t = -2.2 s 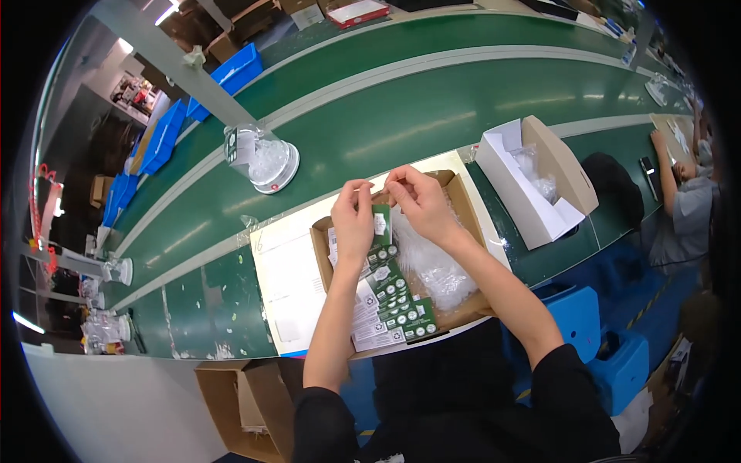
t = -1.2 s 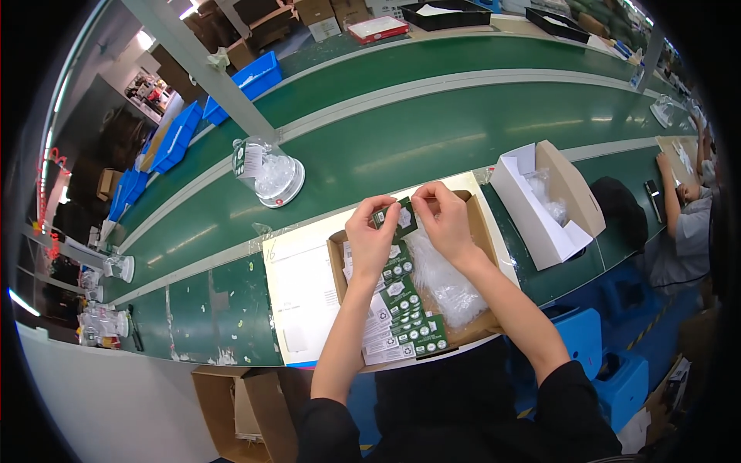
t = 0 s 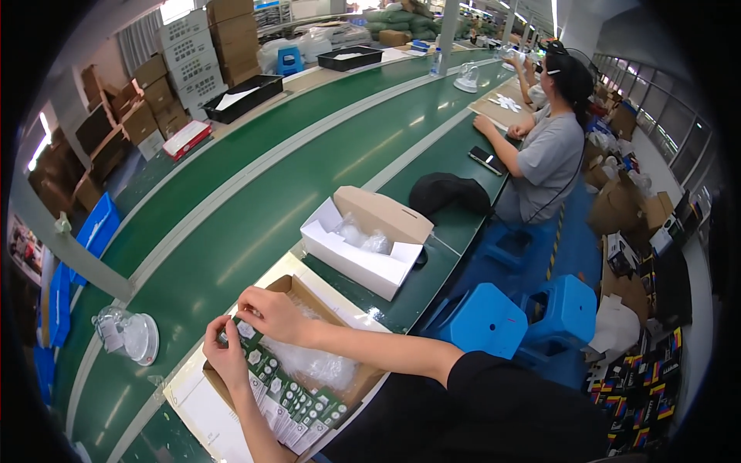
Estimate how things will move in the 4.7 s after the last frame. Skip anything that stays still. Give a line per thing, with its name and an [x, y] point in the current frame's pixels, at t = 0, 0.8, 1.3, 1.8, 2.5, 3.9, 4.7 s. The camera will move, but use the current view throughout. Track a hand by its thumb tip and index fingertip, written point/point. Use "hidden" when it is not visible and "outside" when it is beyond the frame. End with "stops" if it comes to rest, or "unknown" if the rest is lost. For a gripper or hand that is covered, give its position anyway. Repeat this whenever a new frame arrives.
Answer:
green hang tag with clear plastic loop: [244, 332] [247, 338] [241, 334] [245, 341] [244, 355] [242, 334] [243, 333]
left hand: [232, 322]/[231, 319] [234, 322]/[233, 319] [209, 322]/[227, 310] [230, 324]/[226, 322] [214, 324]/[223, 331] [208, 326]/[206, 313] [223, 324]/[215, 310]
right hand: [242, 314]/[247, 308] [240, 318]/[243, 314] [240, 313]/[241, 308] [237, 319]/[236, 317] [234, 330]/[230, 329] [229, 319]/[225, 316] [228, 320]/[231, 318]

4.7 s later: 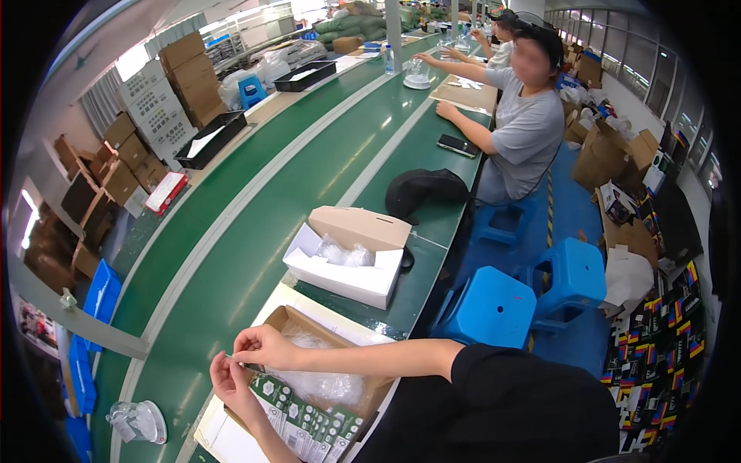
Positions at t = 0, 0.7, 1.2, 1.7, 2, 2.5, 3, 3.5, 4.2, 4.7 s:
green hang tag with clear plastic loop: [252, 367] [253, 372] [267, 369] [264, 369] [260, 372] [258, 370] [263, 373] [259, 380] [272, 365] [259, 355]
left hand: [233, 362]/[223, 351] [240, 364]/[225, 351] [249, 359]/[247, 354] [242, 360]/[232, 351] [239, 363]/[230, 354] [238, 362]/[229, 354] [242, 360]/[239, 355] [238, 363]/[233, 356] [254, 351]/[247, 346] [256, 348]/[245, 339]
right hand: [236, 358]/[239, 355] [238, 361]/[239, 357] [252, 350]/[253, 346] [243, 355]/[247, 354] [242, 359]/[242, 357] [247, 358]/[246, 354] [247, 358]/[247, 354] [244, 362]/[247, 357] [261, 347]/[263, 347] [248, 330]/[250, 330]

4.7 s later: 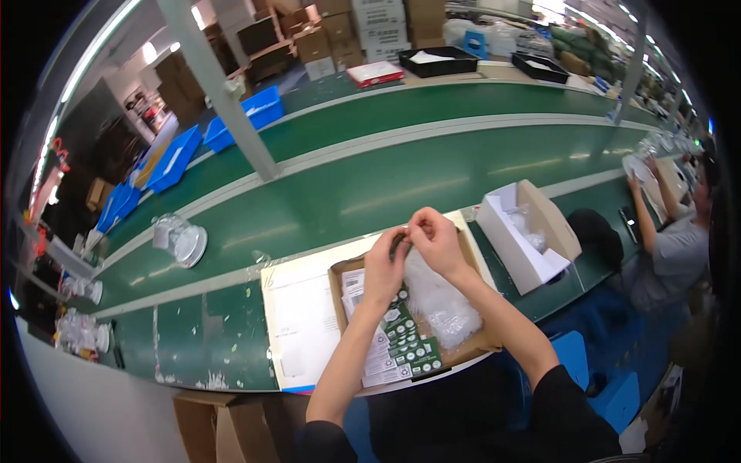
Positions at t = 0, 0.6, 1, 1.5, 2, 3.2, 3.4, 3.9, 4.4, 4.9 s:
green hang tag with clear plastic loop: [403, 251] [394, 261] [376, 266] [382, 271] [384, 272] [389, 269] [391, 270] [392, 267] [379, 267] [395, 271]
left hand: [405, 244]/[402, 229] [389, 241]/[389, 235] [374, 246]/[374, 239] [377, 246]/[379, 242] [376, 246]/[377, 242] [382, 242]/[382, 237] [391, 248]/[387, 244] [394, 248]/[385, 235] [365, 234]/[382, 248] [386, 239]/[401, 252]
right hand: [412, 225]/[413, 226] [390, 223]/[391, 228] [384, 243]/[389, 241] [384, 245]/[390, 242] [384, 243]/[388, 241] [391, 234]/[393, 235] [397, 232]/[398, 234] [400, 230]/[400, 232] [401, 234]/[401, 238] [407, 224]/[407, 231]

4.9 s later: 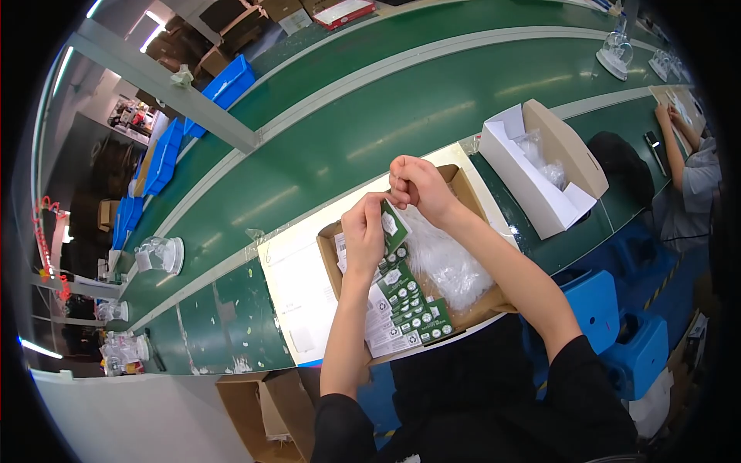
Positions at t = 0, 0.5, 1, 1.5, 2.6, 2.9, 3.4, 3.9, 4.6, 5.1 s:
green hang tag with clear plastic loop: [391, 227] [391, 227] [390, 225] [393, 209] [372, 216] [375, 223] [372, 225] [371, 225] [370, 226] [377, 228]
left hand: [374, 193]/[396, 203] [372, 195]/[393, 203] [373, 194]/[384, 194] [382, 196]/[375, 187] [356, 202]/[356, 192] [359, 197]/[365, 199] [356, 192]/[366, 207] [353, 192]/[363, 210] [351, 193]/[361, 210] [362, 196]/[374, 205]
right hand: [399, 170]/[400, 177] [397, 172]/[397, 178] [393, 174]/[394, 178] [401, 160]/[398, 165] [384, 173]/[383, 175] [380, 180]/[383, 181] [377, 180]/[380, 182] [377, 181]/[382, 183] [378, 187]/[382, 188] [387, 188]/[388, 189]

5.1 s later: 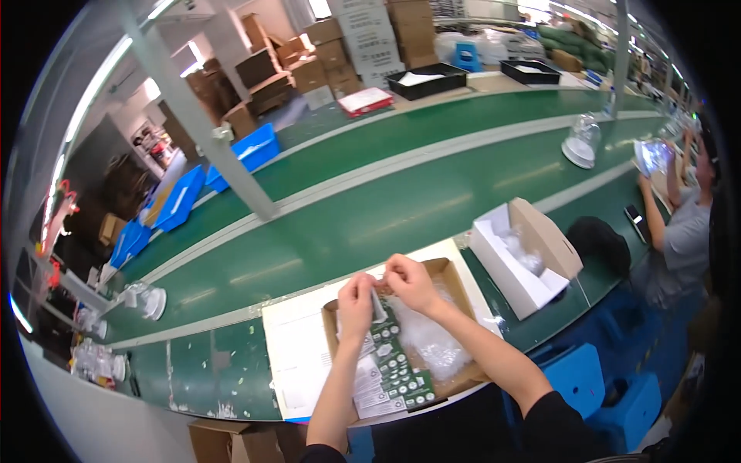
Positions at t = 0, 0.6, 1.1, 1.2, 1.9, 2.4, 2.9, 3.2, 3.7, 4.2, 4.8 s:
left hand: [367, 276]/[377, 286] [375, 277]/[381, 285] [367, 275]/[372, 289] [365, 274]/[371, 288] [357, 273]/[363, 288] [361, 274]/[366, 289] [361, 274]/[366, 289] [359, 273]/[367, 278] [367, 273]/[364, 272] [365, 274]/[363, 274] [363, 275]/[369, 281]

